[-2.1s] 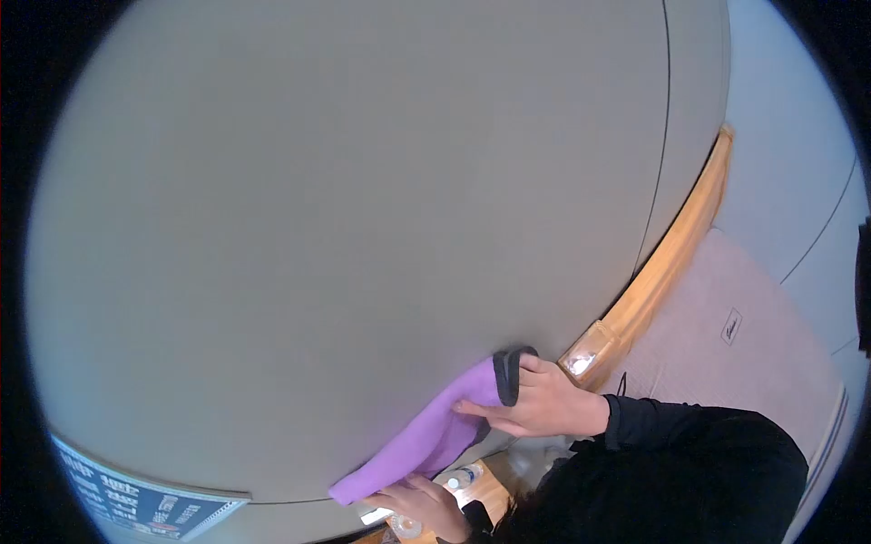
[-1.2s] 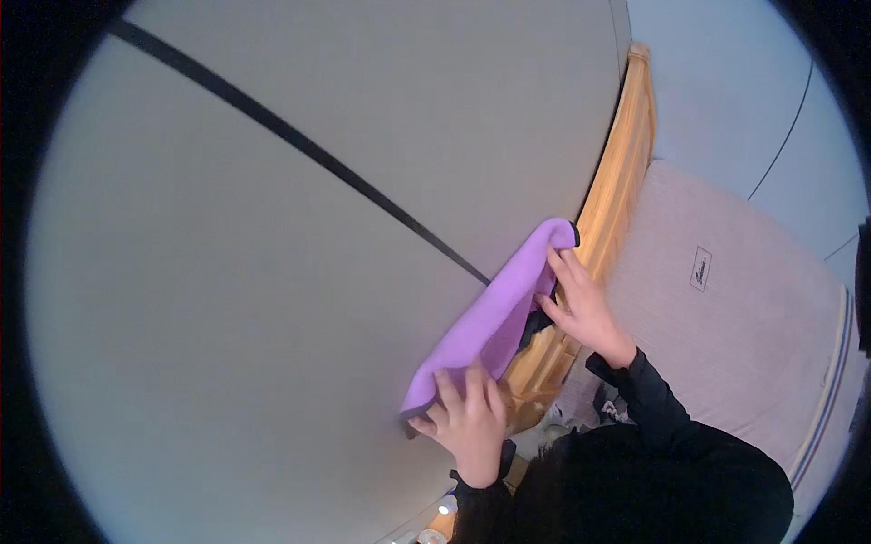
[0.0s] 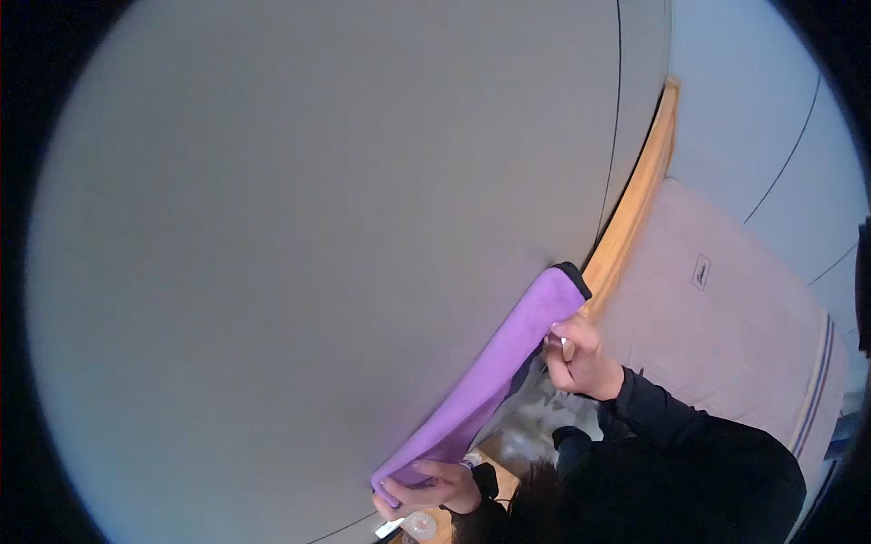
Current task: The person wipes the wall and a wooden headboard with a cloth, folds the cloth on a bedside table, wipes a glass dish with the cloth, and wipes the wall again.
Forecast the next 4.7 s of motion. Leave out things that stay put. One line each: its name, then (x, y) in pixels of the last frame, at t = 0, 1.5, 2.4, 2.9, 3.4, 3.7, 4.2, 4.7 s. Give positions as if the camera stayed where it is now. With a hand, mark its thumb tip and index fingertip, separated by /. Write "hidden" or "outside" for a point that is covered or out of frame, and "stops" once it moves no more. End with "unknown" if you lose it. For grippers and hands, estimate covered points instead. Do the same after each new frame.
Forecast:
purple cloth with black trim: (483, 384) outside outside outside outside outside outside outside
left hand: (410, 462)/(371, 477) outside outside outside outside outside outside outside
right hand: (549, 348)/(546, 326) outside outside outside outside outside outside outside

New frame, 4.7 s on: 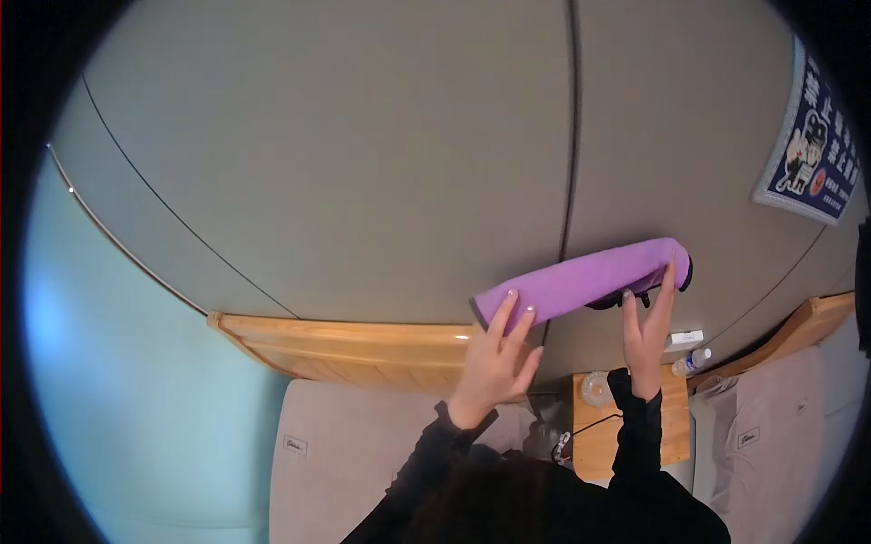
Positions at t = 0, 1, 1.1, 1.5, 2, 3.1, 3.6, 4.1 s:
purple cloth with black trim: (580, 282) (419, 249) (422, 252) (519, 263) (610, 271) (580, 272) (638, 283) (518, 256)
left hand: (534, 347)/(532, 312) (392, 299)/(361, 274) (395, 297)/(357, 272) (470, 292)/(428, 260) (560, 297)/(575, 273) (539, 297)/(528, 267) (597, 299)/(617, 278) (472, 287)/(449, 267)
right hand: (630, 293)/(669, 257) (399, 259)/(407, 206) (410, 260)/(410, 211) (523, 273)/(561, 218) (624, 282)/(677, 259) (593, 280)/(647, 247) (648, 292)/(690, 279) (540, 267)/(576, 218)

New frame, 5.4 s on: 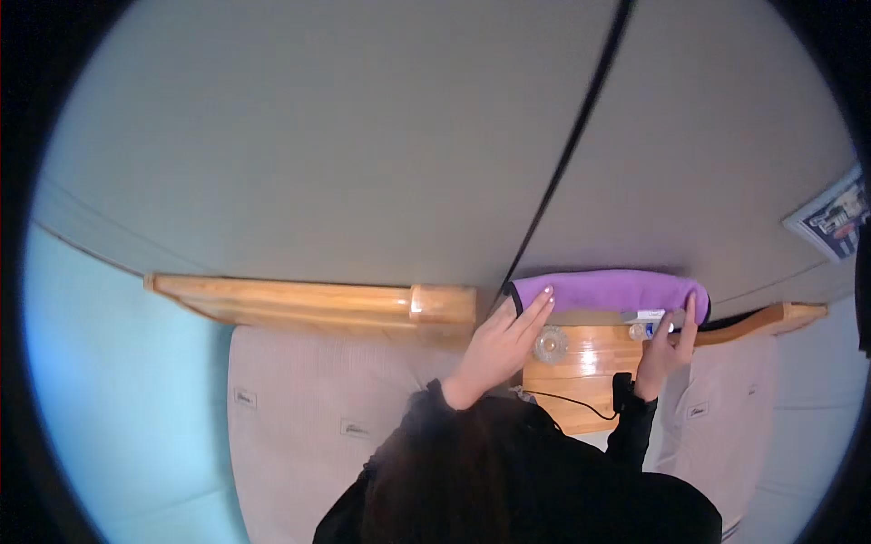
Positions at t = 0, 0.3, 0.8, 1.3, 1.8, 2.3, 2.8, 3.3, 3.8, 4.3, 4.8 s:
purple cloth with black trim: (607, 291) (469, 306) (310, 303) (315, 305) (425, 315) (362, 316) (269, 306) (244, 299) (349, 308) (455, 317) (370, 306)
left hand: (531, 333)/(545, 298) (420, 334)/(404, 303) (288, 312)/(264, 297) (306, 312)/(274, 290) (424, 321)/(400, 298) (348, 332)/(334, 307) (261, 311)/(246, 290) (248, 296)/(233, 279) (348, 310)/(318, 284) (447, 342)/(433, 302) (347, 315)/(314, 281)
right hand: (668, 317)/(686, 297) (543, 312)/(547, 295) (349, 323)/(325, 295) (356, 332)/(331, 299) (464, 347)/(456, 330) (406, 336)/(384, 318) (302, 321)/(279, 304) (272, 316)/(258, 301) (385, 326)/(375, 312) (501, 326)/(497, 308) (418, 339)/(404, 306)

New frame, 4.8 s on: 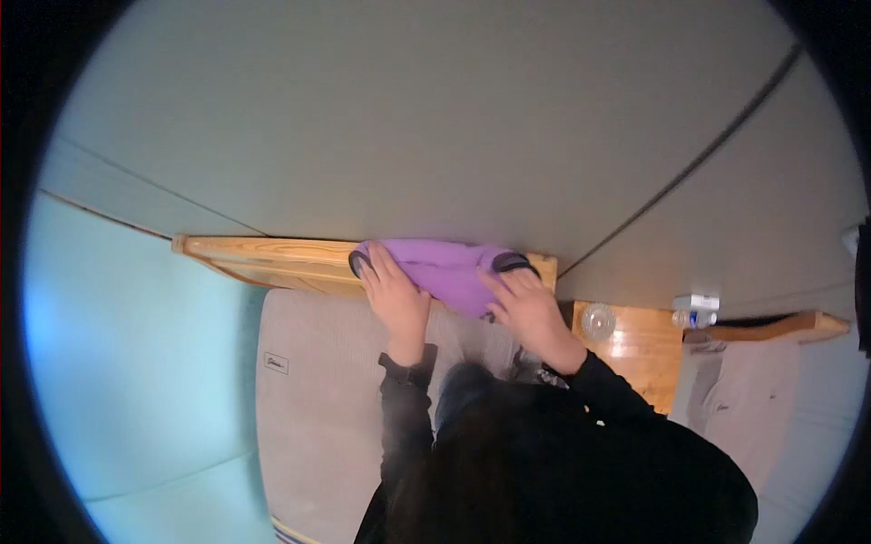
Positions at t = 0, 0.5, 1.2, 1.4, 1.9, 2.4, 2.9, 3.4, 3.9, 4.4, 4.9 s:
purple cloth with black trim: (444, 272) (339, 262) (454, 277) (527, 288) (455, 272) (328, 257) (369, 267) (662, 238) (691, 228) (442, 180) (630, 191)
left hand: (413, 281)/(379, 243) (316, 263)/(305, 254) (445, 271)/(424, 246) (514, 294)/(493, 259) (437, 287)/(405, 247) (320, 262)/(291, 244) (345, 276)/(322, 268) (544, 250)/(555, 205) (584, 256)/(620, 205) (353, 260)/(327, 225) (532, 256)/(529, 189)
right hand: (494, 310)/(484, 274) (372, 287)/(350, 257) (481, 321)/(481, 282) (540, 324)/(547, 283) (491, 301)/(470, 270) (357, 281)/(320, 259) (392, 293)/(370, 273) (689, 300)/(697, 259) (715, 244)/(741, 227) (491, 196)/(502, 147) (680, 211)/(714, 183)

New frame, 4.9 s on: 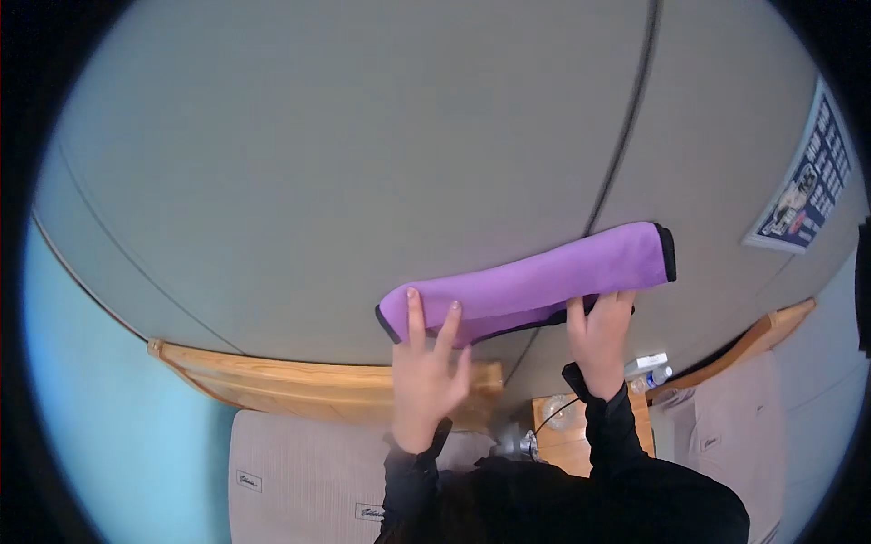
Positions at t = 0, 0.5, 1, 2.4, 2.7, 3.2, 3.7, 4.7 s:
purple cloth with black trim: (527, 287) (635, 305) (541, 288) (637, 335) (591, 315) (422, 317) (480, 342) (582, 339)
left hand: (463, 352)/(451, 302) (575, 349)/(605, 313) (471, 345)/(462, 306) (593, 368)/(612, 331) (522, 350)/(524, 309) (370, 356)/(336, 333) (437, 353)/(402, 329) (539, 359)/(535, 331)
right hand: (572, 289)/(593, 259) (663, 315)/(678, 299) (574, 282)/(600, 252) (668, 337)/(685, 323) (635, 312)/(666, 289) (433, 327)/(438, 304) (511, 342)/(527, 332) (606, 349)/(633, 330)

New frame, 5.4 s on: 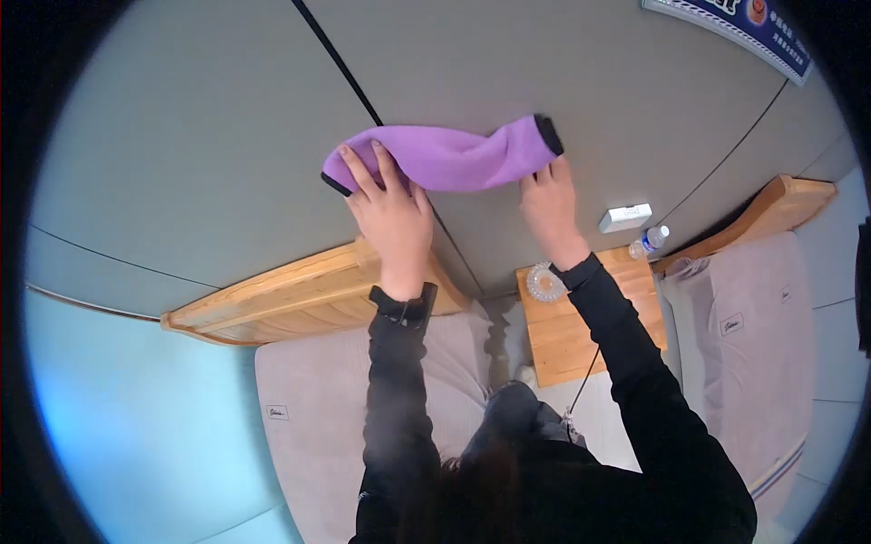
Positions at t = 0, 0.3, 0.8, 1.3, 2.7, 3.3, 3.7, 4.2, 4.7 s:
purple cloth with black trim: (444, 158) (467, 223) (498, 478) (671, 467) (800, 248) (807, 149) (820, 132) (814, 141) (805, 118)
left hand: (412, 182)/(374, 145) (420, 257)/(403, 239) (478, 487)/(468, 474) (639, 503)/(659, 488) (778, 235)/(779, 224) (795, 163)/(796, 142) (813, 142)/(815, 123) (808, 144)/(814, 135) (787, 119)/(798, 100)
right hand: (525, 183)/(522, 165) (525, 223)/(515, 204) (533, 462)/(516, 456) (670, 469)/(686, 445) (813, 271)/(812, 254) (814, 165)/(818, 146) (822, 139)/(827, 127) (816, 146)/(823, 143) (806, 120)/(812, 109)

